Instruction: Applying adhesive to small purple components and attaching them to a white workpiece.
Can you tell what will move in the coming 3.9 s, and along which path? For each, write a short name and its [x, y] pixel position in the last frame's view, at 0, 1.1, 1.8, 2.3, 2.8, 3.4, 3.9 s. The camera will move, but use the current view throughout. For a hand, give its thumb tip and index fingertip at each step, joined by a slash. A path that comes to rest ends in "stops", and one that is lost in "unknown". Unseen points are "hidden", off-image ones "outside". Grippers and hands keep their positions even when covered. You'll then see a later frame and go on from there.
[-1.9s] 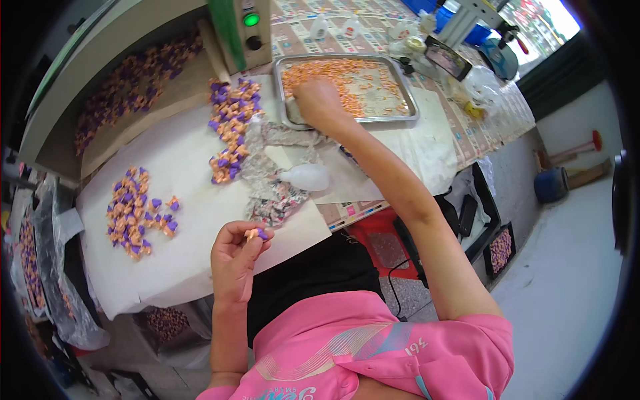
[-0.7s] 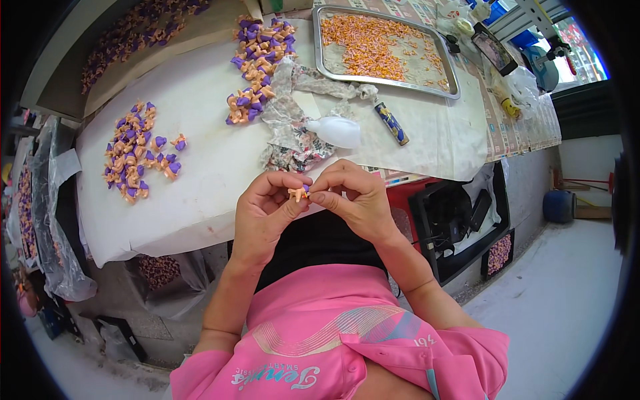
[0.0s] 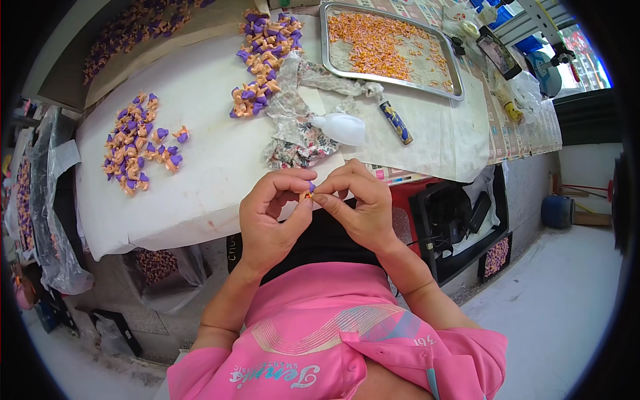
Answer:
white plastic glue bottle: [341, 128] [341, 128] [341, 128] [351, 138] [360, 165] [359, 173] [357, 175]
purple and peach toy figurine: [307, 191] [301, 193] [225, 169] [178, 154] stops
purple and peach toy figurine: hidden hidden hidden [246, 113] [275, 158] [286, 165] [289, 166]
left hand: [307, 201]/[305, 184] [299, 198]/[298, 187] [194, 138]/[185, 126] [244, 120]/[239, 104] [276, 160]/[276, 148] [288, 169]/[286, 156] [291, 167]/[288, 158]
right hand: [317, 200]/[321, 192] [315, 197]/[312, 188] [353, 126]/[358, 105] [343, 148]/[353, 123] [345, 178]/[357, 151] [344, 190]/[361, 159] [342, 192]/[359, 161]

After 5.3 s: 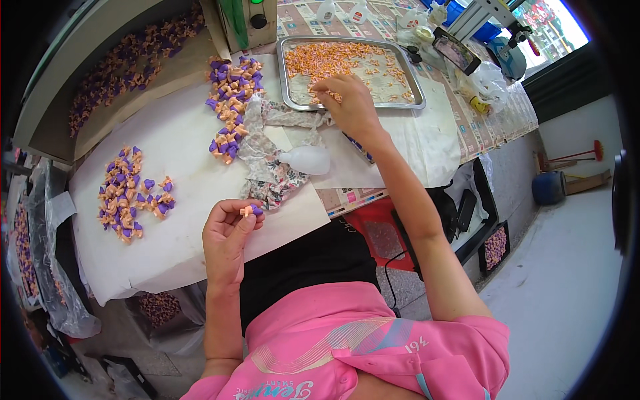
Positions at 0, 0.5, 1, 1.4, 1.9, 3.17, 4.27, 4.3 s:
purple and peach toy figurine: [251, 211] [248, 212] [260, 211] [268, 216] [272, 218] [283, 222] [271, 224] [270, 224]
tiny orange plastic piece: hidden hidden [289, 176] [278, 215] [278, 212] [285, 227] hidden hidden
left hand: [252, 214]/[247, 205] [250, 216]/[245, 205] [259, 213]/[257, 203] [269, 220]/[266, 207] [274, 222]/[267, 211] [287, 231]/[280, 216] [267, 229]/[265, 218] [266, 229]/[264, 218]
right hand: [320, 95]/[319, 88] [316, 85]/[316, 81] [295, 173]/[292, 172] [284, 214]/[282, 211] [283, 213]/[285, 212] [290, 224]/[296, 219] [286, 225]/[285, 220] [285, 225]/[285, 220]

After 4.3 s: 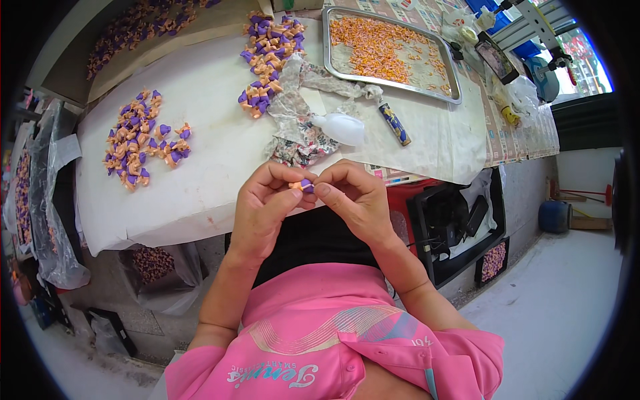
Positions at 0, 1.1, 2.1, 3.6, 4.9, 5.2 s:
white plastic glue bottle: [341, 128] [344, 135] [359, 180] [350, 134] [341, 131] [341, 131]
purple and peach toy figurine: hidden [244, 105] [289, 169] stops
tiny orange plastic piece: hidden hidden hidden hidden [370, 50] [333, 126]
left hand: [297, 190]/[298, 178] [248, 110]/[247, 99] [296, 175]/[292, 159] [299, 175]/[295, 159] [296, 180]/[294, 164] [294, 179]/[292, 163]
right hand: [318, 190]/[318, 185] [337, 146]/[347, 121] [341, 194]/[360, 164] [349, 141]/[360, 125] [369, 54]/[371, 53] [341, 129]/[338, 123]

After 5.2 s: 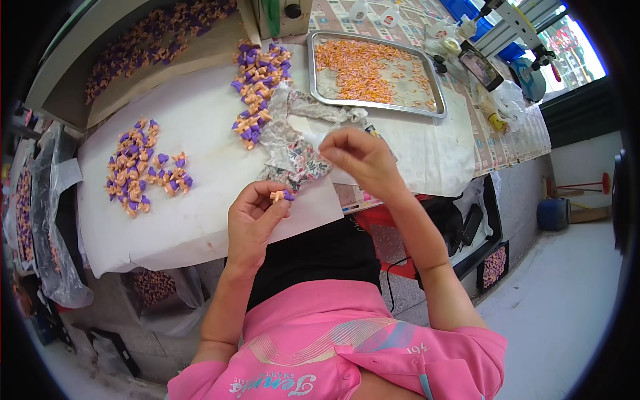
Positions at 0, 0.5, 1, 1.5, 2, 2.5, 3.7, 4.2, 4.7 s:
white plastic glue bottle: [331, 151] [331, 151] [331, 151] [331, 151] [331, 151] [331, 151] [331, 155] [333, 157] [347, 189]
purple and peach toy figurine: [282, 196] [287, 202] [290, 209] [296, 214] [298, 219] [296, 222] [202, 161] [199, 170] [199, 170]
purple and peach toy figurine: hidden hidden hidden hidden hidden hidden hidden [239, 142] [273, 200]
tiny orange plastic piece: [320, 150] [295, 204] [295, 209] [300, 214] [298, 222] hidden hidden hidden hidden
left hand: [286, 201]/[284, 187] [292, 208]/[289, 194] [292, 213]/[291, 199] [296, 221]/[297, 205] [296, 224]/[300, 209] [295, 227]/[297, 212] [205, 178]/[206, 166] [241, 147]/[239, 133] [275, 201]/[273, 190]
right hand: [328, 152]/[325, 147] [304, 208]/[299, 199] [301, 212]/[300, 204] [308, 217]/[309, 211] [309, 224]/[309, 217] [305, 225]/[307, 219] [341, 163]/[343, 150] [326, 168]/[335, 148] [334, 201]/[343, 178]

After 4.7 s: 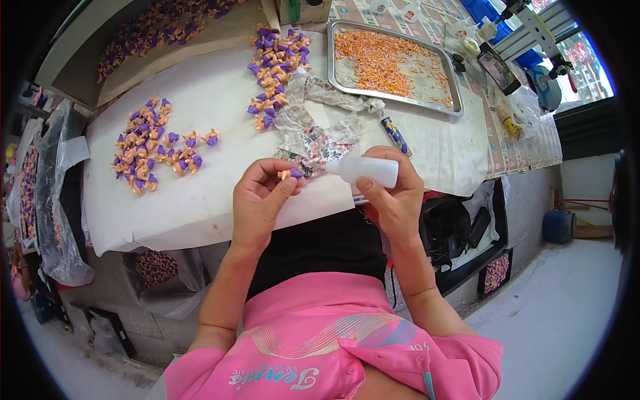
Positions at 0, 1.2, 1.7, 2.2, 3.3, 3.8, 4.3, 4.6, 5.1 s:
white plastic glue bottle: [366, 171] [356, 192] [357, 155] [349, 145] stops
purple and peach toy figurine: [290, 175] hidden [303, 190] [318, 185] [310, 201] [304, 199] [307, 198] [313, 204] [319, 211]
tiny orange plastic piece: hidden hidden hidden hidden hidden [374, 76] [314, 204] [320, 206] [323, 212]
right hand: [356, 179]/[366, 157] [340, 207]/[355, 183] [357, 164]/[366, 148] [377, 117]/[377, 108] [375, 75]/[377, 75] [379, 79]/[380, 77] [321, 208]/[322, 200] [327, 209]/[331, 200] [330, 214]/[338, 208]

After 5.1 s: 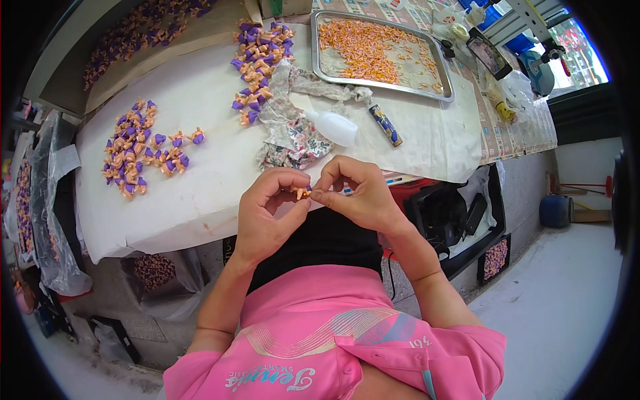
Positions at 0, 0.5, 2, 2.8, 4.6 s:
white plastic glue bottle: [335, 127] [335, 127] [335, 127] [342, 138] [348, 177]
purple and peach toy figurine: [302, 193] [298, 197] [183, 152] [174, 149] [174, 149]
purple and peach toy figurine: hidden hidden hidden [244, 132] [276, 177]
left hand: [306, 199]/[305, 183] [301, 200]/[302, 188] [187, 158]/[186, 144] [250, 137]/[244, 124] [284, 182]/[278, 168]
right hand: [315, 195]/[324, 189] [311, 199]/[324, 196] [337, 158]/[338, 148] [328, 146]/[340, 122] [327, 191]/[341, 167]

